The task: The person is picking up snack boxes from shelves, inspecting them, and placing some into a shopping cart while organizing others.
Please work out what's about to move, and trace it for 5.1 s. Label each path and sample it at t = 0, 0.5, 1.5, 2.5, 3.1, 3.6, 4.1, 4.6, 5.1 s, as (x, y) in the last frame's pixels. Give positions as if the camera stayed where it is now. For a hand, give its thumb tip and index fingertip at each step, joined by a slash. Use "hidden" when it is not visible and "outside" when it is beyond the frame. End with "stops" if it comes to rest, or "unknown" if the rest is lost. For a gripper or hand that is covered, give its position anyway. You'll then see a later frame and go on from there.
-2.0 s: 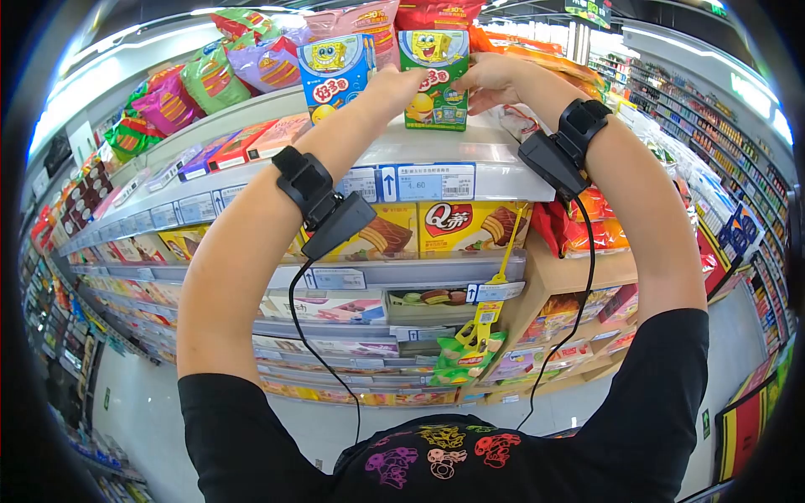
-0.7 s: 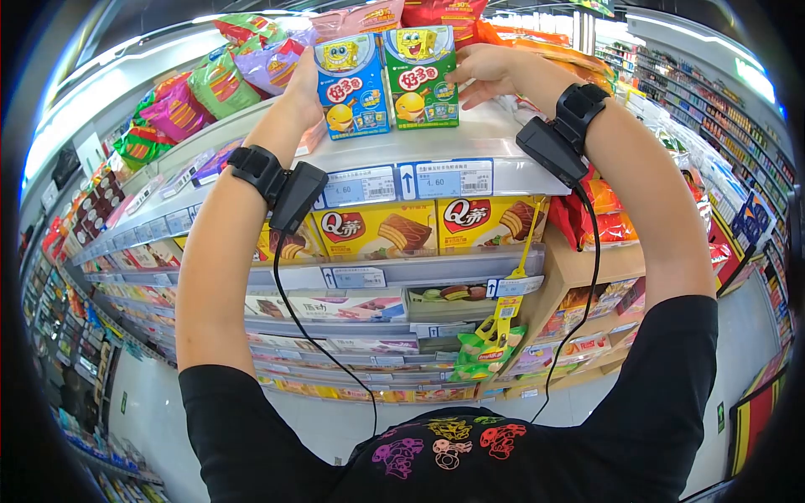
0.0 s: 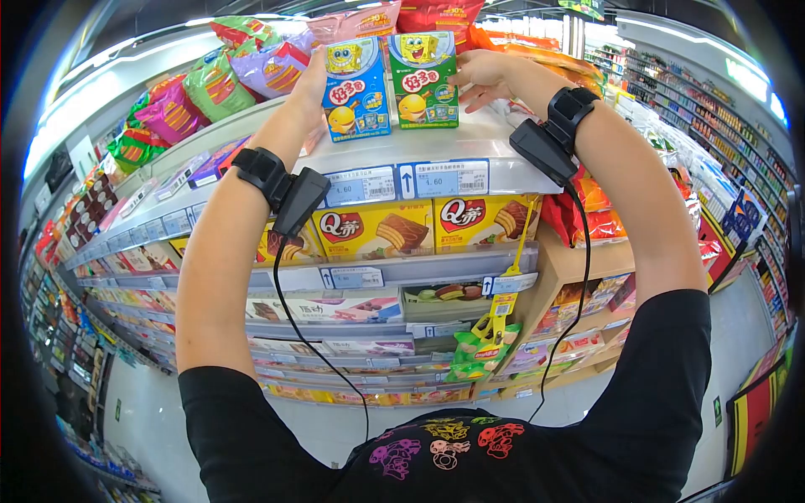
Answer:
left hand: (324, 47)/(352, 59) (409, 67)/(405, 74) (454, 79)/(446, 80) (445, 70)/(445, 79) (394, 103)/(381, 118) (406, 152)/(418, 125) (482, 481)/(502, 470) unknown
right hand: (444, 85)/(445, 73) (453, 83)/(458, 84) (450, 68)/(455, 76) (444, 75)/(446, 82) (457, 77)/(464, 79) (506, 186)/(500, 155) (507, 502)/(508, 495) outside outside

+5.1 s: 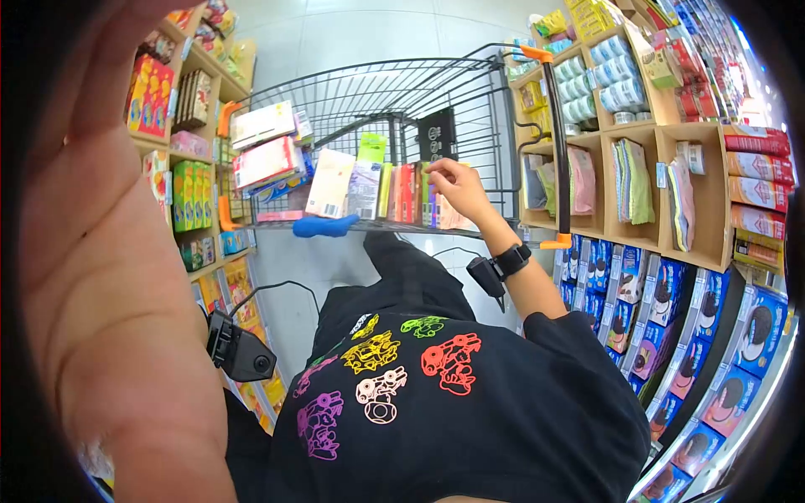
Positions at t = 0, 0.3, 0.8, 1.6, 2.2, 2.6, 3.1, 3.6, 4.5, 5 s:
pink Pocky box: (457, 201) (455, 192) (451, 193) (381, 155) (206, 463) (233, 501) (204, 488) (184, 486) (191, 487) outside
right hand: (434, 175)/(429, 172) (468, 189)/(469, 187) (463, 196)/(473, 191) (402, 167)/(405, 138) (206, 463)/(203, 460) outside (192, 490)/(205, 495) (162, 482)/(194, 499) (172, 488)/(204, 494) outside

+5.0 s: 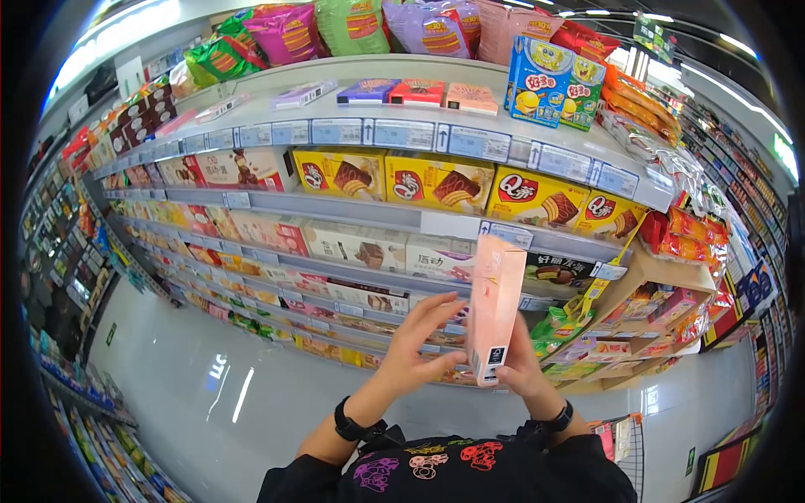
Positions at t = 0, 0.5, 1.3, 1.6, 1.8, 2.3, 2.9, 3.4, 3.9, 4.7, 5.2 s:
pink Pocky box: (496, 308) (416, 169) (461, 51) (463, 65) (465, 72) (469, 97) (473, 95) stops
left hand: (462, 356)/(459, 303) (382, 246)/(399, 202) (464, 67)/(467, 61) (462, 72)/(455, 82) (447, 80)/(444, 84) (447, 89)/(459, 80) (450, 99)/(456, 82) (453, 96)/(455, 75) (370, 235)/(382, 218) (557, 481)/(565, 478) outside
right hand: (495, 373)/(495, 298) (401, 274)/(454, 170) (443, 81)/(483, 54) (440, 88)/(477, 73) (442, 86)/(479, 85) (440, 86)/(475, 89) (438, 78)/(479, 87) (446, 80)/(472, 93) (542, 164)/(545, 147) outside outside

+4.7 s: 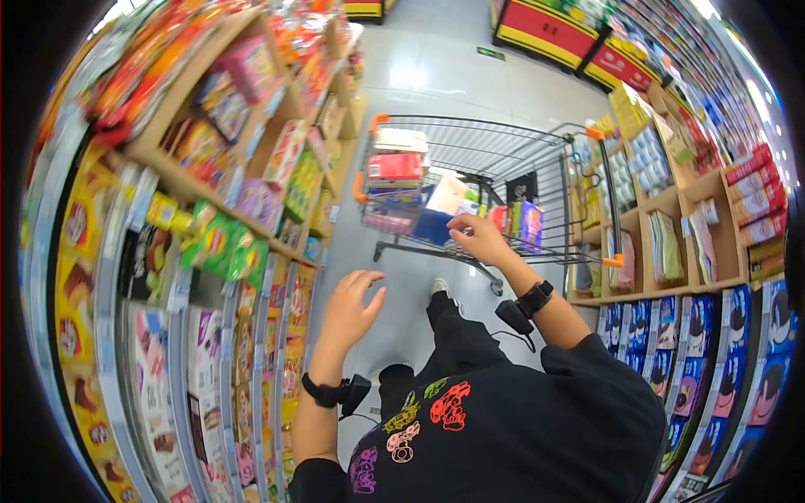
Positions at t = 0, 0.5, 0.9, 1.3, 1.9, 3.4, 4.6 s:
purple Pocky box: (530, 225) (533, 225) (538, 218) (540, 198) (491, 108) (197, 493) outside
left hand: (379, 292)/(379, 278) (511, 220)/(506, 218) (524, 234)/(521, 226) (524, 218)/(520, 206) (481, 152)/(471, 122) (197, 434)/(195, 404) (209, 482)/(195, 455)
right hand: (453, 234)/(452, 227) (535, 210)/(532, 223) (527, 229)/(542, 232) (540, 211)/(548, 213) (482, 130)/(481, 121) (258, 440)/(190, 407) (233, 449)/(192, 430)

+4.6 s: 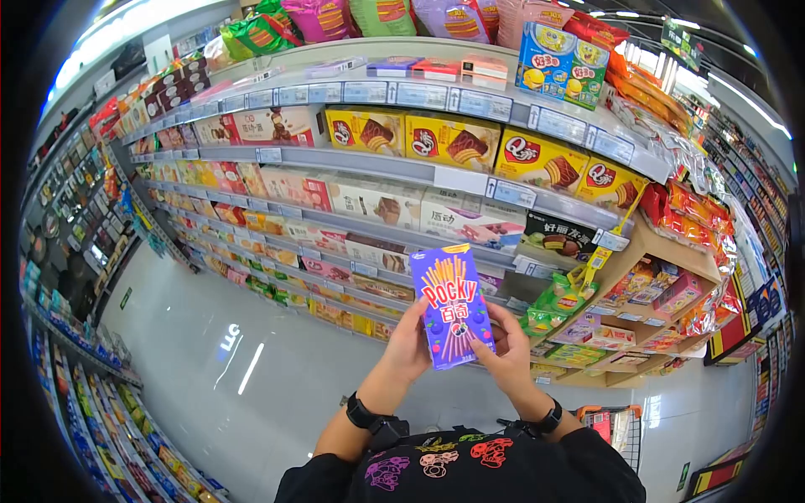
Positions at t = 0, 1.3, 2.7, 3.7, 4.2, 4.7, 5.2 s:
purple Pocky box: (452, 306) (294, 245) (327, 149) (386, 49) stops
left hand: (425, 297)/(449, 289) (248, 217)/(303, 212) (289, 198)/(293, 132) (375, 52)/(376, 46) (379, 59)/(384, 53) (376, 60)/(383, 54) (360, 18)/(366, 1)
right hand: (472, 343)/(485, 302) (301, 275)/(294, 260) (308, 206)/(299, 163) (386, 56)/(396, 47) (393, 61)/(402, 54) (390, 59)/(399, 53) (404, 46)/(426, 30)

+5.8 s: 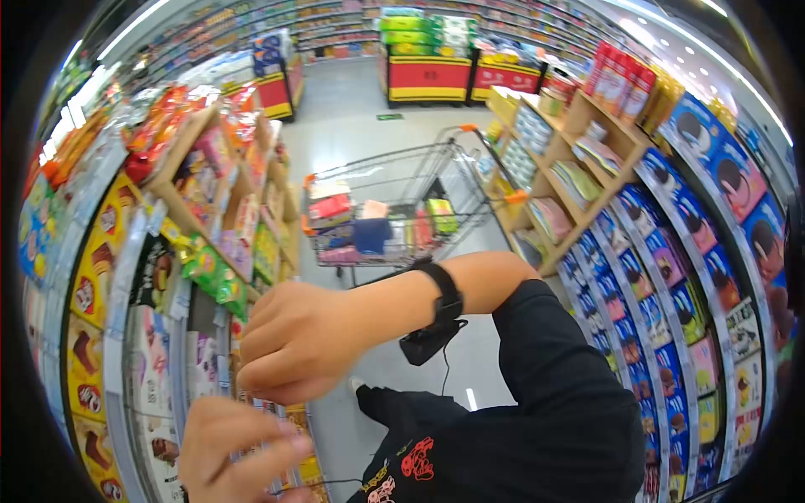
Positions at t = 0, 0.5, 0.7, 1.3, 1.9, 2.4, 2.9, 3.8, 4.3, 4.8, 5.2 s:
pink Pocky box: (374, 211) (374, 211) (374, 211) (374, 211) (376, 212) (379, 214) (389, 195) (441, 151) (410, 206) (399, 424) outside
left hand: (313, 480)/(288, 420) (631, 312)/(614, 281) (649, 195)/(638, 186) (556, 120)/(556, 122) (369, 208)/(358, 211) (378, 211)/(368, 214) (389, 195)/(383, 193) (432, 151)/(429, 148) (398, 214)/(387, 209) (399, 454)/(371, 438) outside
right hand: (272, 391)/(272, 380) (709, 247)/(680, 242) (703, 182)/(679, 185) (608, 120)/(609, 123) (401, 188)/(400, 198) (380, 209)/(379, 219) (391, 193)/(386, 203) (455, 137)/(449, 142) (414, 181)/(399, 192) (386, 382)/(373, 400) outside

